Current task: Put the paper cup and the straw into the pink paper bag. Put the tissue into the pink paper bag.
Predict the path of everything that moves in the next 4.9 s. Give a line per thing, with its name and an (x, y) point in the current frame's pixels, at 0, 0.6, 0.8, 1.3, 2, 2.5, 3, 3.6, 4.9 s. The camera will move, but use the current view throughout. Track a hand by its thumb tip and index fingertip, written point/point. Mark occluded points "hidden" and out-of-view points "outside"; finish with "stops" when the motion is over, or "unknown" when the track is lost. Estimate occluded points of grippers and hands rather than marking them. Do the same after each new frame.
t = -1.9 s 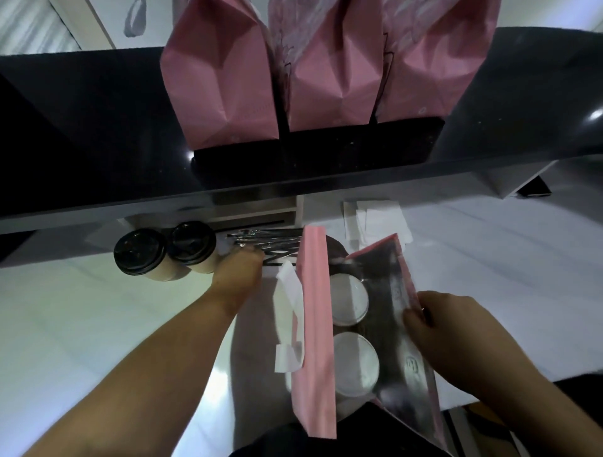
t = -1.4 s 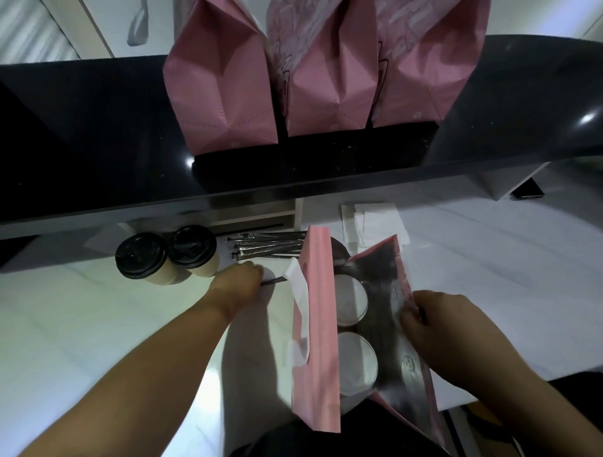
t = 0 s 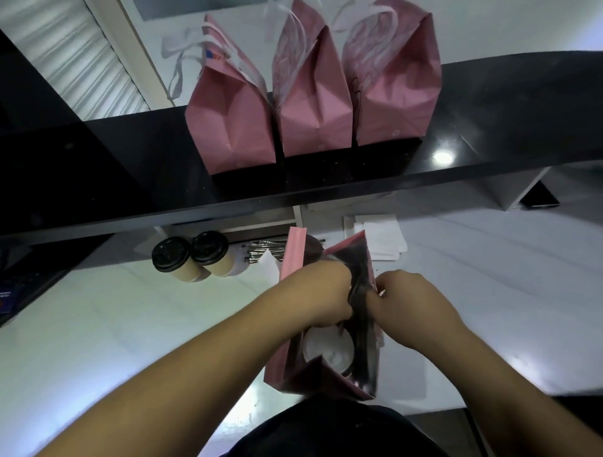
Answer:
pink paper bag: (328, 330) (324, 321) (319, 321) (307, 316) (314, 319) (310, 302) (307, 288) (309, 289) (300, 310)
white tissue: (382, 234) (382, 234) (382, 234) (382, 234) (382, 234) (382, 234) (374, 225) (374, 235) (304, 345)
left hand: (337, 304)/(330, 306) (304, 319)/(270, 312) (303, 347)/(274, 323) (252, 272)/(255, 285) (272, 256)/(278, 255) (261, 247)/(271, 246) (261, 243)/(269, 243) (258, 242)/(267, 243) (264, 246)/(272, 250)
right hand: (372, 287)/(383, 308) (367, 272)/(372, 237) (356, 255)/(351, 226) (373, 258)/(376, 268) (399, 270)/(389, 287) (375, 235)/(381, 235) (367, 238)/(375, 238) (385, 225)/(381, 231) (297, 320)/(310, 330)

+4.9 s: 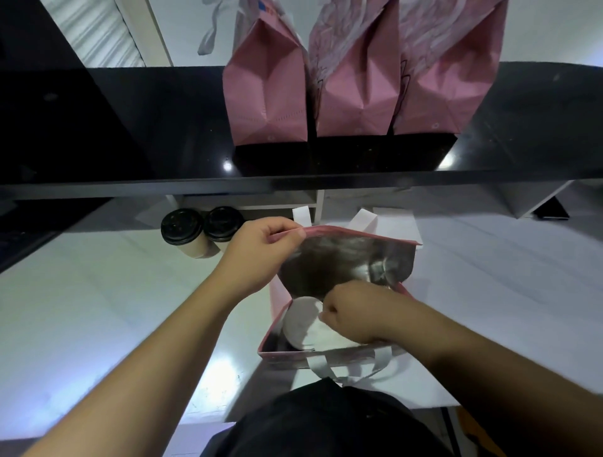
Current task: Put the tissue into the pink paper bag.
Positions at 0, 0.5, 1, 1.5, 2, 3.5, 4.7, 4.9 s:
pink paper bag: (337, 300) (344, 309) (346, 310) (343, 323) (343, 325) (349, 326) (343, 320) (343, 323)
white tissue: (330, 335) (345, 325) (345, 325) hidden hidden hidden hidden hidden
left hand: (302, 228)/(311, 234) (296, 250)/(306, 247) (284, 339)/(286, 298) (280, 322)/(273, 291) (283, 302)/(280, 284) (335, 283)/(341, 280) (274, 289)/(282, 282) (281, 291)/(293, 283)
right hand: (325, 309)/(336, 320) (407, 285)/(395, 292) (413, 337)/(395, 289) (396, 306)/(396, 282) (396, 302)/(400, 280) (356, 282)/(352, 279) (399, 299)/(395, 279) (381, 283)/(373, 239)

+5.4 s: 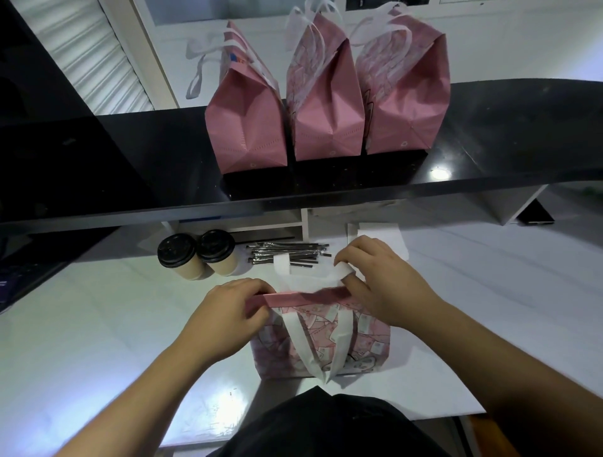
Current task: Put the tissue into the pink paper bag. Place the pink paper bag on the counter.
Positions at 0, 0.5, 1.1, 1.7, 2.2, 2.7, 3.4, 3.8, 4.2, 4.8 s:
pink paper bag: (322, 335) (319, 335) (328, 331) (486, 222) (536, 122) (466, 99) (470, 94) (467, 84) stops
left hand: (265, 308)/(275, 299) (263, 306)/(275, 294) (270, 294)/(281, 279) (435, 222)/(450, 193) (561, 136)/(569, 114) (490, 106)/(486, 78) (495, 108)/(479, 77) (468, 144)/(455, 107) (472, 210)/(466, 177) outside
right hand: (345, 272)/(335, 261) (354, 317)/(331, 282) (363, 289)/(343, 287) (594, 151)/(589, 159) outside (533, 7)/(534, 9) (521, 19)/(532, 14) (505, 103)/(511, 97) (507, 212)/(522, 202) outside

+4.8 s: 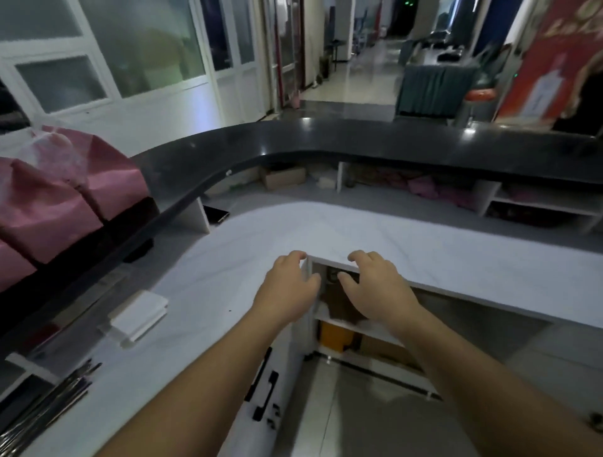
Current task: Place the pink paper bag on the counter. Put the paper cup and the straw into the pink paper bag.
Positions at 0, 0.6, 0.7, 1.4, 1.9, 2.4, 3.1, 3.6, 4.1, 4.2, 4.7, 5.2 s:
pink paper bag: hidden outside outside outside outside outside outside outside (601, 322) (578, 339) (453, 389) (324, 397)
left hand: (315, 271)/(304, 248) outside outside outside outside outside outside outside outside outside (496, 418)/(494, 422) (316, 431)/(328, 436)
right hand: (340, 272)/(347, 256) outside outside outside outside outside outside outside outside outside (497, 336)/(505, 342) (341, 330)/(347, 337)

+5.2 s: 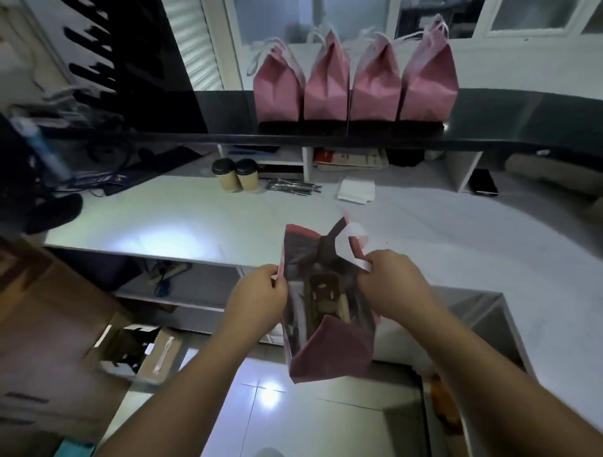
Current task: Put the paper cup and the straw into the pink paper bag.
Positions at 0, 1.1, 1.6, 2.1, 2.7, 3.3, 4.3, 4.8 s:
pink paper bag: (328, 306) (294, 212) (297, 206) (299, 214) (297, 209) stops
paper cup with black lid: (248, 174) (248, 174) (248, 174) (244, 171) (245, 165) (289, 168) (300, 198) (298, 195)
left hand: (285, 267)/(287, 283) (262, 170)/(263, 175) (246, 164)/(245, 162) (249, 177)/(242, 159) (250, 167)/(243, 151) (285, 173)/(296, 148) (294, 200)/(306, 186) (270, 135)/(271, 135)
right hand: (362, 271)/(360, 280) (305, 169)/(306, 175) (300, 158)/(303, 168) (302, 164)/(302, 173) (301, 163)/(301, 169) (306, 161)/(308, 166) stops

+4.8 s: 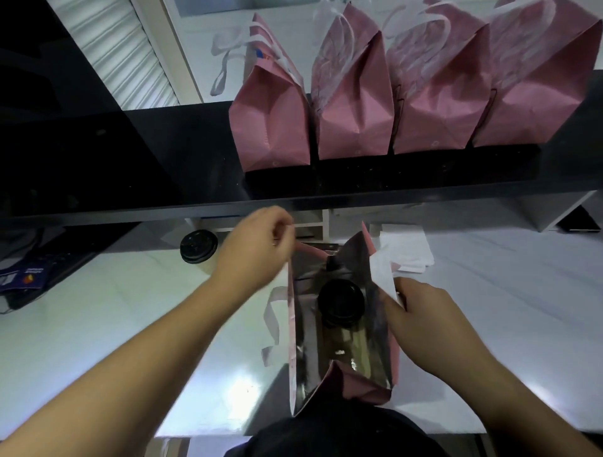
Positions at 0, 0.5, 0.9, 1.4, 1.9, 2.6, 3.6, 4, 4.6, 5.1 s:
pink paper bag: (341, 325) (333, 319) (333, 315) (331, 314) (349, 323) (346, 327) (343, 321) (337, 312) (335, 306) (333, 305)
paper cup with black lid: (201, 250) (200, 246) (204, 246) (225, 240) (345, 317) (354, 351) (341, 349) stops
left hand: (291, 228)/(292, 225) (216, 257)/(195, 237) (211, 257)/(194, 231) (243, 258)/(217, 212) (341, 345)/(358, 281) (324, 342)/(362, 318) (269, 230)/(271, 234) (267, 260)/(278, 262) (274, 271)/(280, 272) (281, 275)/(285, 271)
right hand: (381, 288)/(393, 312) (374, 287)/(389, 312) (369, 284)/(378, 308) (371, 283)/(384, 307) (384, 287)/(401, 307) (391, 299)/(409, 323) (385, 299)/(399, 321) (372, 298)/(385, 310) (366, 298)/(374, 303) (365, 298)/(379, 308)

